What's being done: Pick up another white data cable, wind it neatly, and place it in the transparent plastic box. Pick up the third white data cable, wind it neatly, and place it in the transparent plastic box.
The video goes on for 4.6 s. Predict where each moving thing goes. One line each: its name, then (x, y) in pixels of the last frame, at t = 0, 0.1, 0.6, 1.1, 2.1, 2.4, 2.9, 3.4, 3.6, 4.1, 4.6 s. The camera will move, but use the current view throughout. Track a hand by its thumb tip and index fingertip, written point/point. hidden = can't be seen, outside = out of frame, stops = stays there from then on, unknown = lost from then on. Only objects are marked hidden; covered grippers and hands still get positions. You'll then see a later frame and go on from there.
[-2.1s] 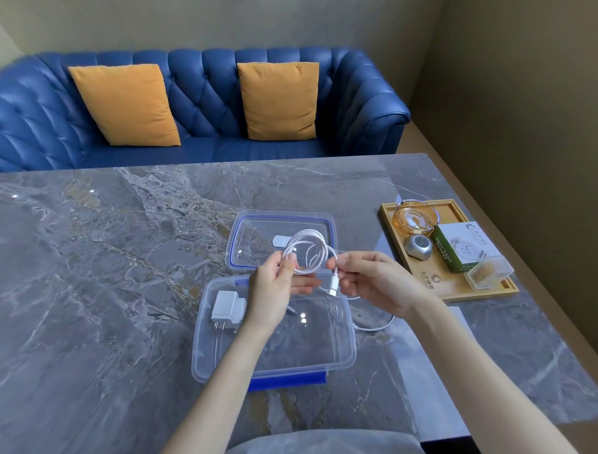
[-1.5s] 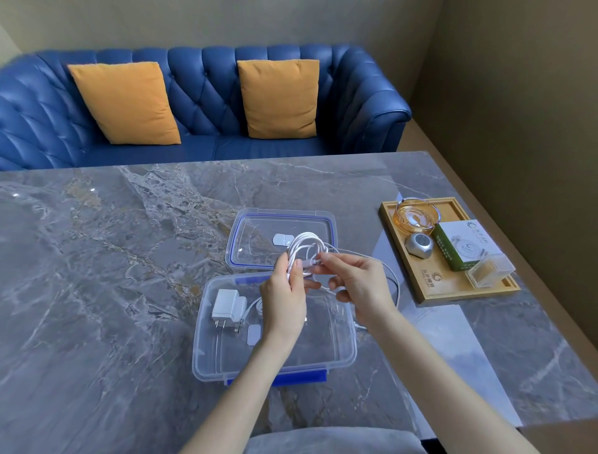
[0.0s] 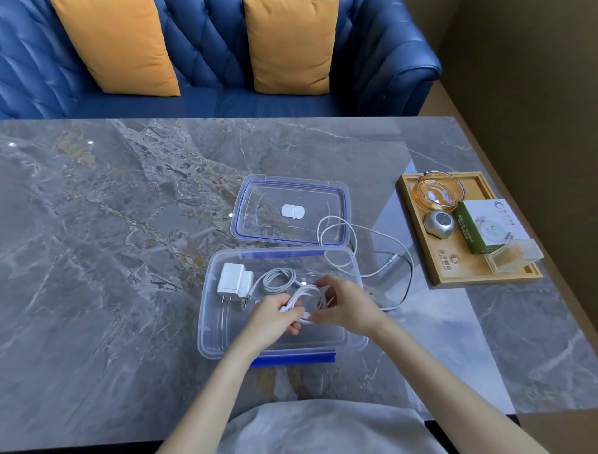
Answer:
white data cable: (307, 303) (307, 301) (308, 292) (320, 283) (324, 283) stops
white data cable: (369, 260) (369, 260) (369, 260) (369, 260) (369, 260) (369, 260) (369, 260) (378, 249) (386, 248) (407, 239) (376, 241)
left hand: (300, 309)/(302, 314) (299, 306)/(302, 306) (303, 297)/(303, 292) (306, 289)/(320, 289) (314, 285)/(308, 278) (342, 247)/(339, 247) (387, 274)/(385, 261) (373, 268)/(376, 260) (388, 266)/(387, 266) (412, 172)/(431, 174) (373, 162)/(401, 198)
right hand: (307, 317)/(311, 288) (306, 314)/(312, 288) (304, 303)/(315, 284) (324, 299)/(330, 281) (325, 285)/(323, 274) (369, 270)/(361, 263) (402, 333)/(398, 312) (399, 317)/(398, 314) (404, 305)/(396, 302) (381, 241)/(368, 247) (367, 245)/(369, 272)

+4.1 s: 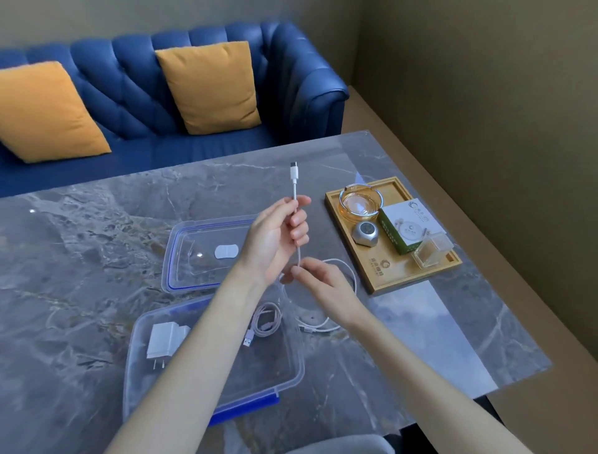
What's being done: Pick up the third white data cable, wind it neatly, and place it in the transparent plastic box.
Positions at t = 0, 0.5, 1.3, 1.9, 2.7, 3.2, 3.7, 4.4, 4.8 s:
white data cable: (304, 267) (266, 279) (235, 300) (253, 311) (249, 292) (259, 307) (249, 287) (234, 279) (249, 308)
left hand: (297, 203)/(309, 203) (249, 205)/(274, 236) (220, 233)/(256, 229) (261, 288)/(281, 305) (234, 243)/(278, 249) (261, 279)/(282, 294) (235, 269)/(248, 294) (230, 242)/(265, 241) (258, 280)/(287, 295)
right hand: (292, 271)/(283, 278) (274, 279)/(283, 304) (244, 320)/(243, 310) (266, 287)/(275, 291) (267, 311)/(278, 314) (268, 276)/(258, 270) (259, 262)/(251, 242) (245, 311)/(249, 335) (264, 285)/(292, 296)

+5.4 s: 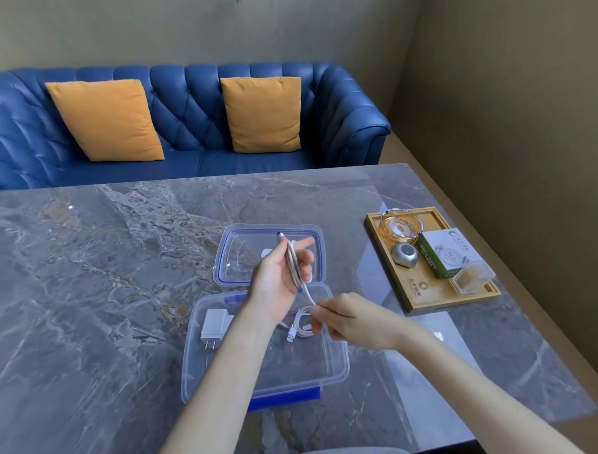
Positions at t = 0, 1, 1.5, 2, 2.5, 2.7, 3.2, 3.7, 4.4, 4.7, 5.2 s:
white data cable: (295, 269) (307, 298) (309, 325) (306, 318) (309, 300) (296, 293) (310, 295) (304, 302) (306, 305) (299, 303) (312, 313)
left hand: (288, 237)/(316, 242) (306, 278)/(323, 291) (309, 293)/(312, 323) (303, 281)/(309, 306) (290, 284)/(310, 300) (274, 279)/(293, 293) (289, 281)/(304, 298) (283, 285)/(293, 312) (292, 285)/(299, 308) (276, 288)/(286, 312) (295, 287)/(300, 310)
right hand: (310, 303)/(318, 332) (320, 268)/(306, 287) (308, 302)/(302, 310) (311, 293)/(304, 297) (320, 275)/(308, 289) (342, 266)/(323, 274) (314, 299)/(320, 318) (322, 296)/(305, 287) (311, 284)/(307, 278) (352, 248)/(351, 248) (331, 315)/(334, 317)

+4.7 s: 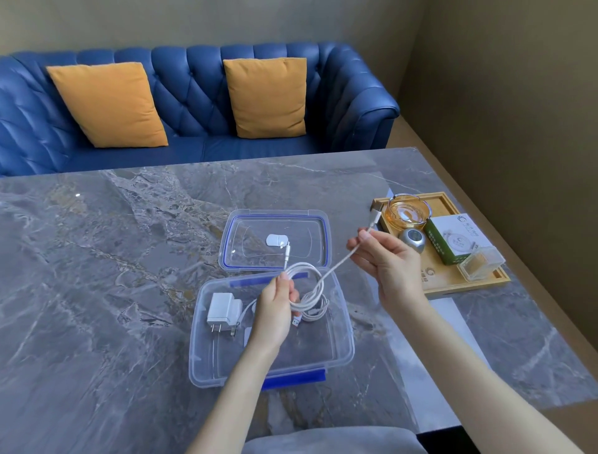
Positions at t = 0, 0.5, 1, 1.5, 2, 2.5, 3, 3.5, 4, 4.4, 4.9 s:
white data cable: (305, 286) (317, 296) (317, 303) (318, 308) (320, 307) (310, 332) (279, 337) (267, 345) (267, 352) stops
left hand: (282, 272)/(292, 295) (301, 271)/(305, 294) (303, 275)/(304, 301) (304, 280)/(312, 303) (308, 279)/(314, 302) (308, 299)/(307, 320) (272, 315)/(274, 319) (253, 325)/(257, 324) (257, 329)/(259, 329) (256, 320)/(259, 321) (242, 255)/(247, 239)
right hand: (359, 232)/(358, 232) (337, 299)/(340, 301) (328, 296)/(316, 294) (310, 289)/(301, 285) (308, 277)/(305, 276) (300, 299)/(287, 295) (295, 327)/(297, 332) (278, 338)/(288, 344) (284, 342)/(291, 335) (293, 336)/(295, 330) (304, 253)/(302, 246)

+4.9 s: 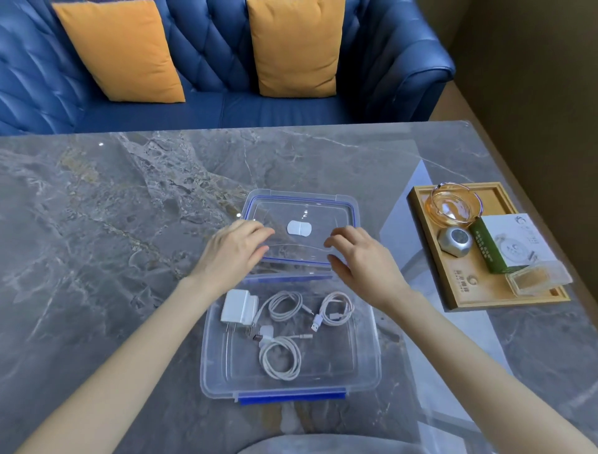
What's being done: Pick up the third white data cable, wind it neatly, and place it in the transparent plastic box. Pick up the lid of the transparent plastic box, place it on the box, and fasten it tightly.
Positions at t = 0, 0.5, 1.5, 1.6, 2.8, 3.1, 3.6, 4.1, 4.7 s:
clear plastic lid with blue seal: (299, 228) (299, 228) (300, 199) (299, 205) (291, 328) (291, 326) (290, 331) (289, 322) (291, 329)
left hand: (261, 253)/(267, 235) (257, 219)/(257, 192) (228, 201)/(221, 196) (222, 214)/(215, 207) (229, 402)/(219, 339) (228, 403)/(219, 341) (261, 403)/(254, 351) (246, 417)/(266, 359) (264, 407)/(275, 356)
right hand: (332, 258)/(330, 248) (351, 257)/(362, 240) (379, 221)/(374, 210) (386, 217)/(373, 209) (352, 301)/(359, 269) (354, 301)/(359, 269) (329, 367)/(326, 334) (334, 405)/(315, 364) (321, 400)/(309, 371)

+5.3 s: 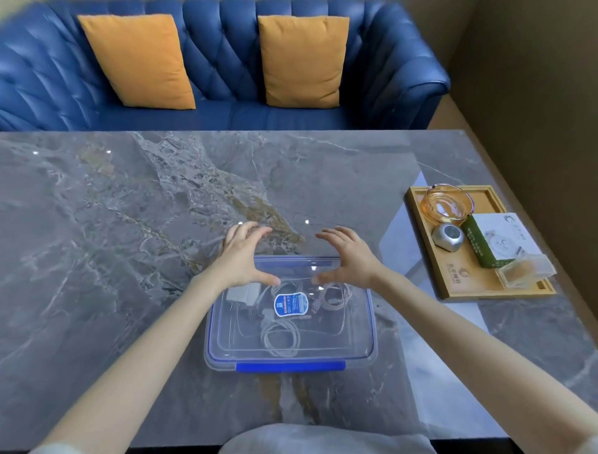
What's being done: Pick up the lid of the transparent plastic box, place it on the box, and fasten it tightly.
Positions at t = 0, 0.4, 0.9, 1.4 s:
left hand: (281, 282)/(271, 233) (280, 281)/(269, 255) (284, 282)/(273, 253) (280, 279)/(267, 233)
right hand: (312, 280)/(316, 235) (313, 279)/(316, 248) (311, 278)/(311, 247) (311, 273)/(318, 236)

